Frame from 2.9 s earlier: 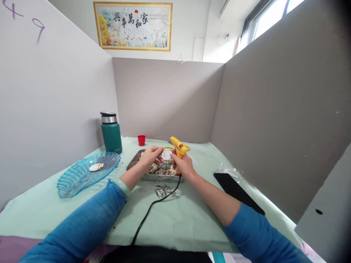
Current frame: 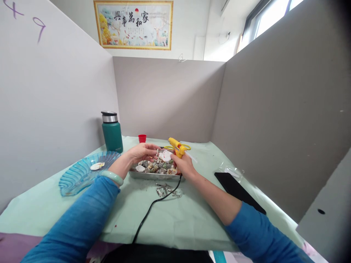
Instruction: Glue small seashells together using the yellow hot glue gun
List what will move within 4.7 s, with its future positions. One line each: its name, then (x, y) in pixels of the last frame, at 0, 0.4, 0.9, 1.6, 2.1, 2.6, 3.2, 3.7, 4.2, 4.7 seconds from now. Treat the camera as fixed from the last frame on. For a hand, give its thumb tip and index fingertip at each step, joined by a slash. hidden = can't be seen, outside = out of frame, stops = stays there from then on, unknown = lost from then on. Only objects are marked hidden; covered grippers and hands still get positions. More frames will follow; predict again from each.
left hand: (158, 153)/(160, 150) (158, 153)/(158, 150) (164, 155)/(162, 152) (159, 159)/(160, 158) (159, 160)/(161, 160) (162, 156)/(160, 157) (151, 164)/(154, 162) (148, 174)/(154, 173) (147, 161)/(147, 160) (151, 161)/(152, 161)

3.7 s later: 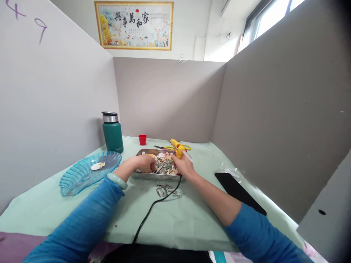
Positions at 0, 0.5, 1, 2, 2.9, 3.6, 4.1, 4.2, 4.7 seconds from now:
tiny seashell: hidden hidden hidden hidden (163, 149) (167, 151) (167, 156) (168, 156) (167, 152)
left hand: (148, 174)/(154, 173) (148, 161)/(148, 160) (151, 161)/(153, 161) (151, 158)/(152, 159) (168, 149)/(168, 155) (171, 153)/(169, 154) (171, 159)/(167, 159) (171, 158)/(167, 158) (170, 156)/(167, 154)

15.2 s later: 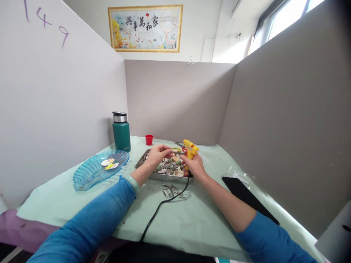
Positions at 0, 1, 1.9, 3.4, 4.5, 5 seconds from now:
yellow hot glue gun: (191, 148) (191, 148) (189, 148) (193, 139) (186, 147) (186, 147)
white-pink shell with yellow flower: (108, 162) hidden (137, 150) (181, 162) (174, 156) (174, 156)
left hand: (174, 150)/(171, 151) (143, 154)/(143, 155) (136, 146)/(136, 147) (178, 168)/(178, 161) (171, 151)/(171, 148) (175, 142)/(170, 143)
right hand: (181, 155)/(184, 154) (182, 156)/(184, 154) (181, 156)/(183, 153) (182, 147)/(185, 143) (177, 155)/(179, 152) (177, 155)/(180, 153)

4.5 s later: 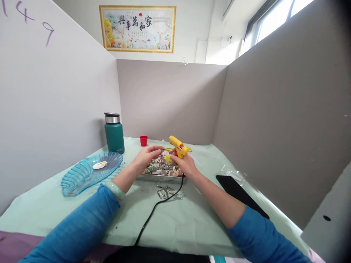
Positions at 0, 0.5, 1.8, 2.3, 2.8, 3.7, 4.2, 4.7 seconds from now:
left hand: (164, 151)/(164, 149) (167, 143)/(163, 144) (170, 150)/(164, 150) (168, 146)/(164, 148) (166, 145)/(162, 146) stops

